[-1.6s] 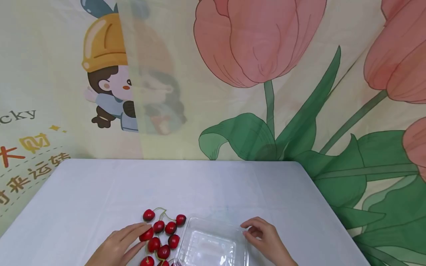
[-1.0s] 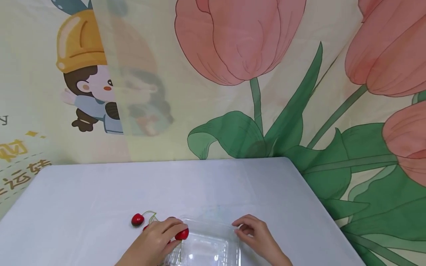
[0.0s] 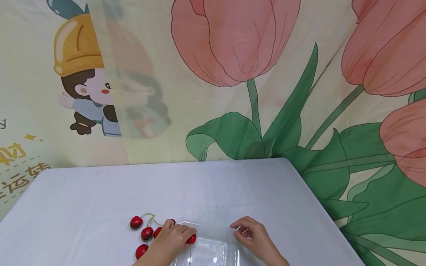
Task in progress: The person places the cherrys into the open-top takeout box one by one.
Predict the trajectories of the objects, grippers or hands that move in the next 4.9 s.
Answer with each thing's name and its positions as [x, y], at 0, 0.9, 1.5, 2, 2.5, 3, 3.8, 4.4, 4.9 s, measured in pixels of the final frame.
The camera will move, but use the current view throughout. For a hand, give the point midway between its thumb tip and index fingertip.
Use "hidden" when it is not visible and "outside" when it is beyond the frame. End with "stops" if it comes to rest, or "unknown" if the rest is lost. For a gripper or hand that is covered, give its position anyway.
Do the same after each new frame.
pair of red cherries: [141, 228] [141, 228] [141, 228] [141, 228] [140, 229] [136, 222] [157, 228] [188, 252] [190, 259]
left hand: [191, 243] [191, 246] [144, 221] [136, 224] [137, 228] [131, 222] [151, 229] [184, 249] [188, 256]

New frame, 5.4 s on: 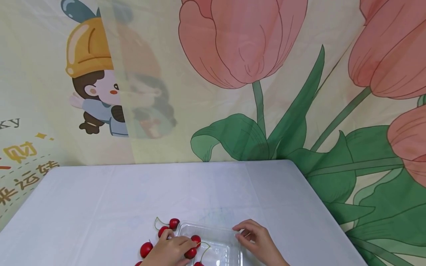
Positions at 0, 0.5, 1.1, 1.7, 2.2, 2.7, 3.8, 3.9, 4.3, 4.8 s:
pair of red cherries: [143, 256] [143, 256] [143, 256] [143, 256] [143, 256] hidden [149, 247] [153, 248] [174, 254] outside
left hand: [192, 255] [192, 260] [190, 256] [156, 248] outside unknown

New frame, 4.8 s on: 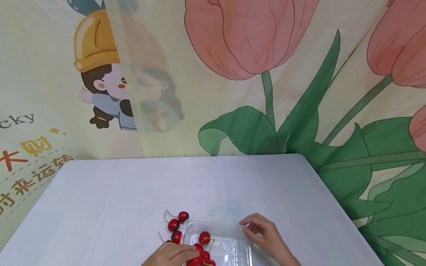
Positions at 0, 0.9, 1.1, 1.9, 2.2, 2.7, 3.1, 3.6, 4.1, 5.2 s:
left hand: outside [199, 265] outside outside outside [187, 264] [169, 265] stops

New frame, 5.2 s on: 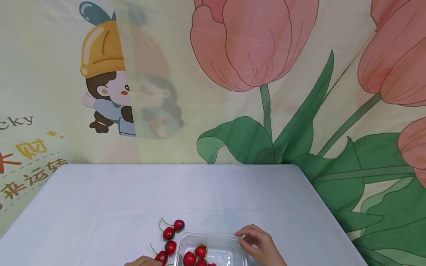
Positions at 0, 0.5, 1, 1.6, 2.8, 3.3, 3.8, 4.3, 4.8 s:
pair of red cherries: [163, 256] [161, 254] [152, 255] [168, 246] [211, 264] outside outside stops

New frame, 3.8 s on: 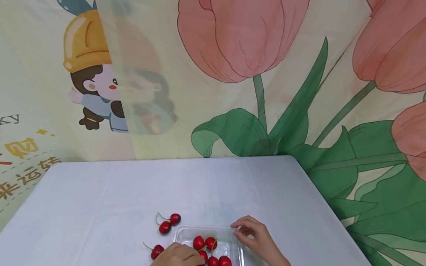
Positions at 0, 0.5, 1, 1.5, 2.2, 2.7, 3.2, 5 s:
dark red cherry: [157, 252] [157, 252] [157, 253] [159, 253] [171, 243] [191, 261] [193, 264] outside
left hand: outside [163, 253] [155, 257] [159, 257] [171, 247] [194, 265] outside outside

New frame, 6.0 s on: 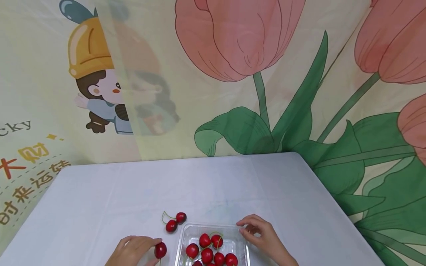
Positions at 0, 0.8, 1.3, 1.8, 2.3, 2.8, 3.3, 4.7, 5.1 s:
dark red cherry: hidden [198, 246] [224, 249] [230, 245] [232, 244] [232, 246] stops

